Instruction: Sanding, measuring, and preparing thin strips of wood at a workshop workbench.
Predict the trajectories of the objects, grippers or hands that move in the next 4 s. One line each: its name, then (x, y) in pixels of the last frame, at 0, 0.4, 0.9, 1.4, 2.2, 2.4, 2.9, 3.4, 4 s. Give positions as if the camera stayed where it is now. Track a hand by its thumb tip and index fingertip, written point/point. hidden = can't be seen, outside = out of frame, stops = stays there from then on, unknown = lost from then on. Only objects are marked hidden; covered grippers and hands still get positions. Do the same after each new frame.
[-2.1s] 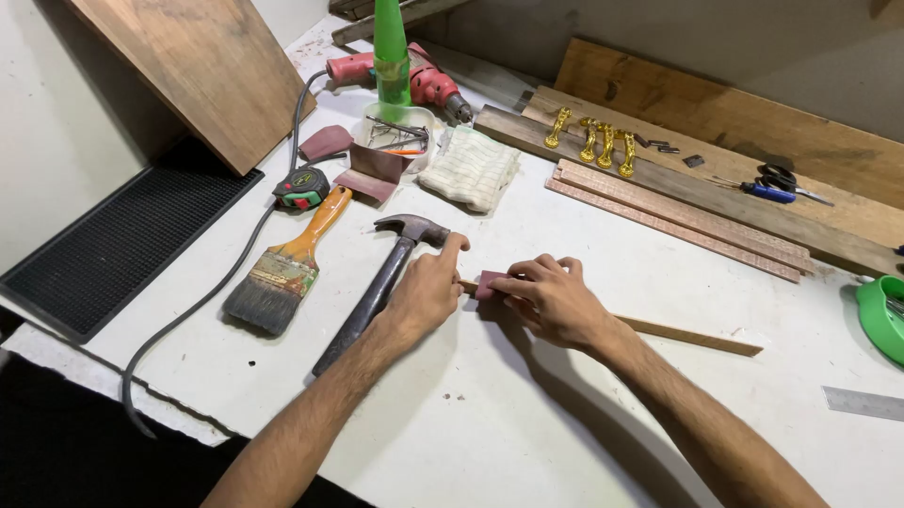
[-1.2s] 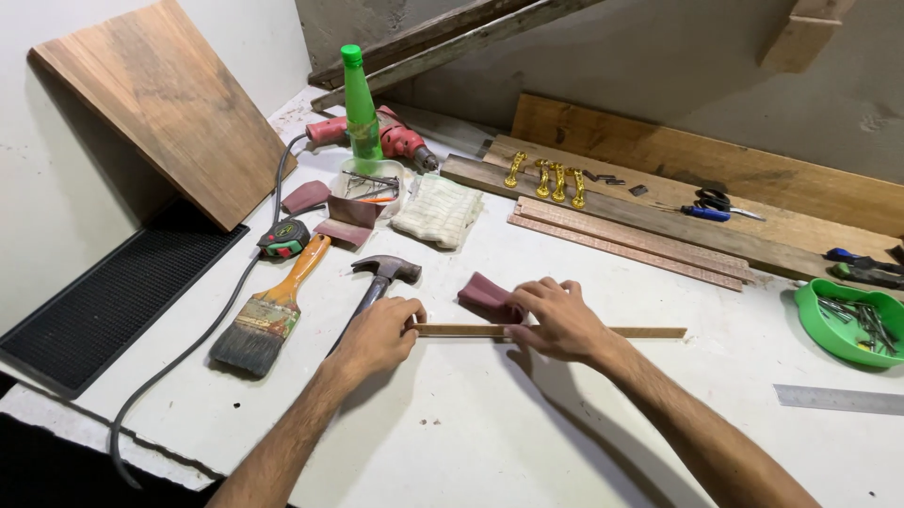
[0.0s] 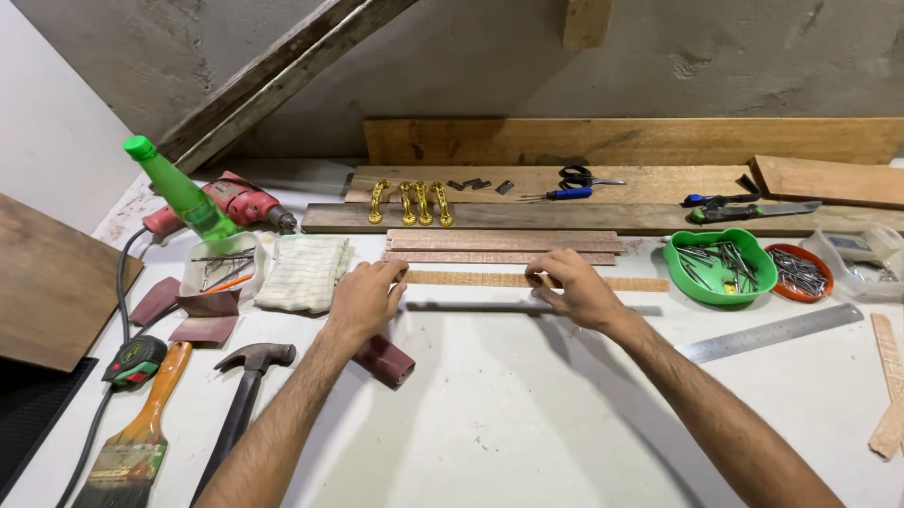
long thin wooden strip: (528, 281) (499, 258) (491, 255) (501, 263) (496, 262) (496, 260) (493, 260) (494, 260) (499, 251)
left hand: (404, 286)/(402, 270) (388, 261)/(383, 232) (482, 268)/(484, 235) (521, 268)/(518, 249) (518, 259)/(518, 248) (518, 258)/(518, 249) (512, 257)/(514, 244) (512, 254)/(511, 250) (497, 267)/(497, 249)
right hand: (531, 294)/(531, 281) (501, 267)/(500, 250) (579, 234)/(591, 212) (633, 227)/(625, 224) (631, 230)/(620, 228) (629, 230)/(619, 227) (583, 250)/(594, 231) (611, 229)/(613, 222) (586, 251)/(583, 234)

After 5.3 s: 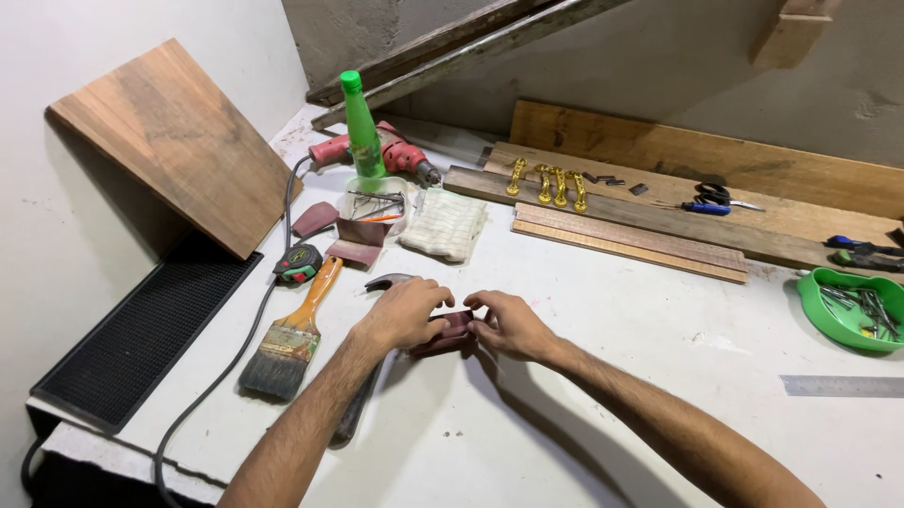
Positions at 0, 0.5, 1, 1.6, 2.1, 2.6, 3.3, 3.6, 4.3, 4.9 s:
maroon sandpaper block: (446, 332) (416, 337) stops
short speckled wooden strip: hidden hidden outside outside outside outside outside outside (702, 361) (599, 349)
left hand: (443, 323)/(447, 306) (594, 327)/(598, 313) (880, 452)/(893, 444) outside outside outside outside outside (638, 354)/(630, 345) (505, 356)/(506, 317)
right hand: (471, 326)/(466, 305) (634, 345)/(632, 319) outside outside outside outside outside outside (716, 373)/(718, 355) (600, 352)/(595, 332)

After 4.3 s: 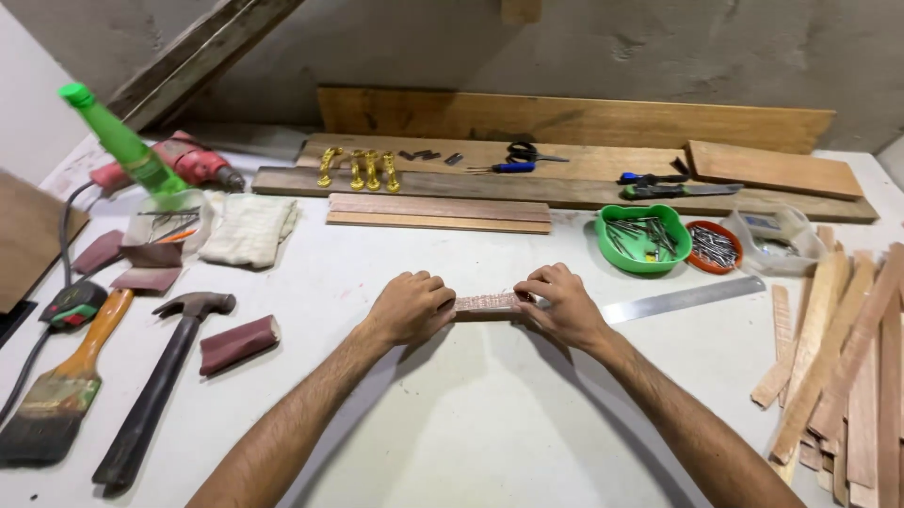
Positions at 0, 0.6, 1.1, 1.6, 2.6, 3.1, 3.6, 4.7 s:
maroon sandpaper block: (239, 344) (239, 344) (242, 325) (425, 296) (516, 309) (488, 310) (455, 310) (448, 286)
short speckled wooden strip: (487, 303) (401, 315) (408, 312) (422, 312) (446, 311) (438, 307) (412, 309) (426, 316)
left hand: (451, 309)/(445, 303) (321, 343)/(317, 304) (231, 349)/(220, 310) (400, 316)/(390, 284) (439, 317)/(436, 314) (424, 316)/(433, 311) (360, 310)/(365, 300) (389, 315)/(394, 294)
right hand: (516, 310)/(518, 293) (416, 317)/(413, 298) (277, 332)/(296, 316) (416, 289)/(425, 275) (504, 326)/(492, 309) (479, 327)/(461, 308) (446, 325)/(432, 311) (436, 300)/(426, 285)

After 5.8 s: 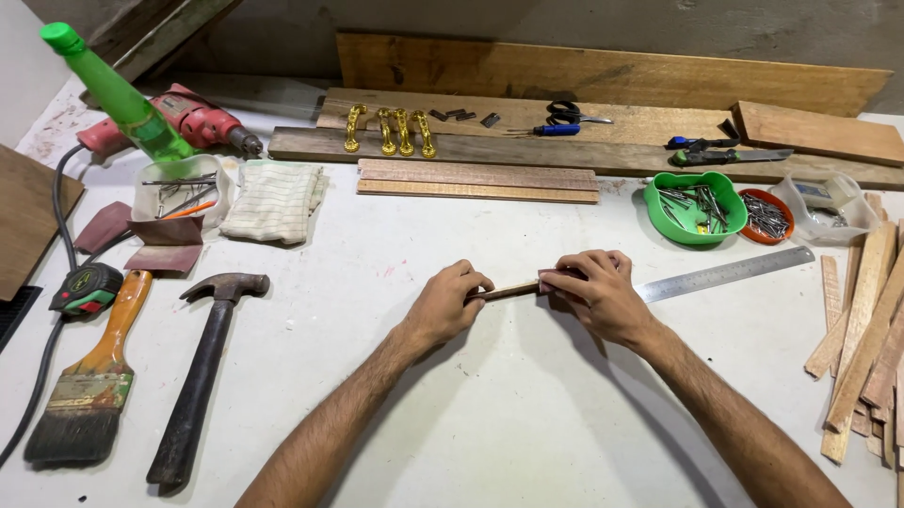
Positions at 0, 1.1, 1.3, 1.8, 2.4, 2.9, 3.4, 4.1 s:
maroon sandpaper block: (562, 282) (448, 293) (425, 292) (491, 279) (541, 291) (480, 283) (446, 283) (434, 280)
short speckled wooden strip: (523, 289) (469, 294) (467, 283) (460, 287) (513, 290) (473, 288) (455, 287) (460, 287)
left hand: (483, 301)/(487, 292) (412, 312)/(405, 308) (408, 307)/(402, 303) (379, 277)/(387, 272) (461, 298)/(459, 291) (445, 289)/(441, 279) (378, 281)/(387, 266) (404, 287)/(405, 266)
right hand: (556, 304)/(541, 282) (450, 314)/(431, 298) (422, 314)/(407, 294) (490, 295)/(479, 273) (538, 307)/(526, 290) (481, 300)/(467, 284) (446, 300)/(434, 286) (432, 293)/(421, 275)

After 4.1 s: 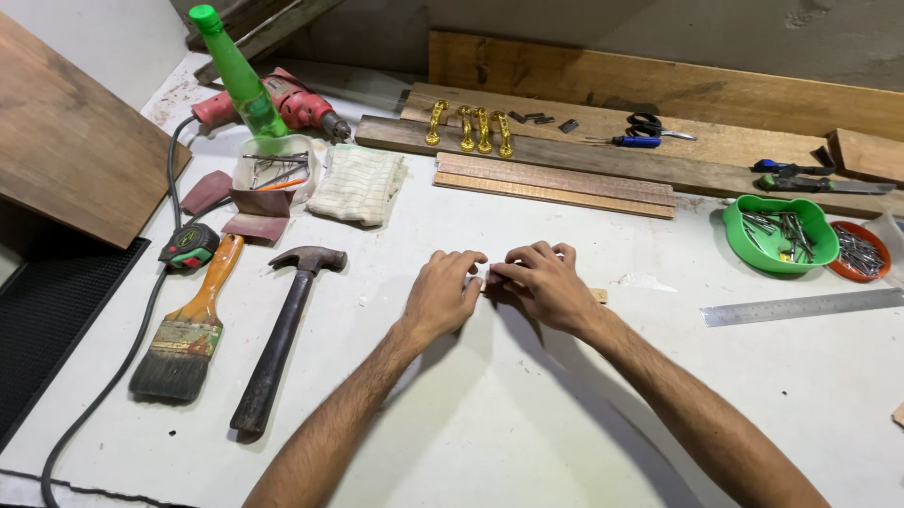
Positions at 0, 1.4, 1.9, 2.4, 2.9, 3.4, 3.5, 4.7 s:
maroon sandpaper block: (507, 279) (582, 296) (568, 293) (483, 277) (507, 288) (628, 314) (635, 318) (600, 307)
left hand: (479, 281)/(482, 262) (555, 302)/(553, 296) (461, 294)/(458, 287) (456, 281)/(453, 268) (455, 296)/(461, 290) (544, 313)/(548, 307) (552, 315)/(552, 310) (549, 308)/(546, 301)
right hand: (504, 292)/(495, 273) (574, 317)/(564, 295) (564, 310)/(552, 293) (473, 299)/(463, 279) (500, 300)/(488, 285) (625, 326)/(613, 306) (630, 332)/(621, 310) (595, 329)/(581, 312)

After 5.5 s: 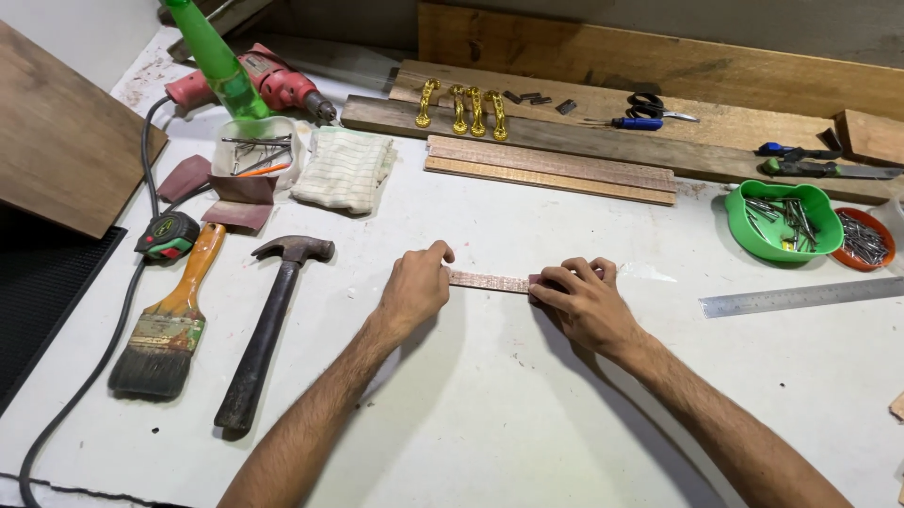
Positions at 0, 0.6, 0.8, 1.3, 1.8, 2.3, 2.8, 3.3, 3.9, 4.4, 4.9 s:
maroon sandpaper block: (548, 288) (473, 276) (467, 271) (529, 273) (621, 299) (590, 302) (552, 289) (526, 287) (467, 279) (460, 276) (593, 293)
left hand: (439, 269)/(445, 260) (430, 265)/(442, 251) (427, 265)/(439, 250) (484, 285)/(483, 264) (528, 305)/(526, 300) (529, 301)/(525, 296) (483, 301)/(481, 275) (452, 291)/(443, 278) (436, 294)/(437, 257) (437, 289)/(439, 266) (551, 314)/(552, 295)
right hand: (544, 308)/(533, 292) (468, 293)/(456, 278) (460, 291)/(452, 277) (522, 284)/(510, 261) (615, 317)/(606, 293) (584, 318)/(571, 298) (547, 307)/(537, 289) (519, 304)/(509, 288) (464, 296)/(454, 279) (452, 293)/(443, 277) (593, 299)/(578, 280)

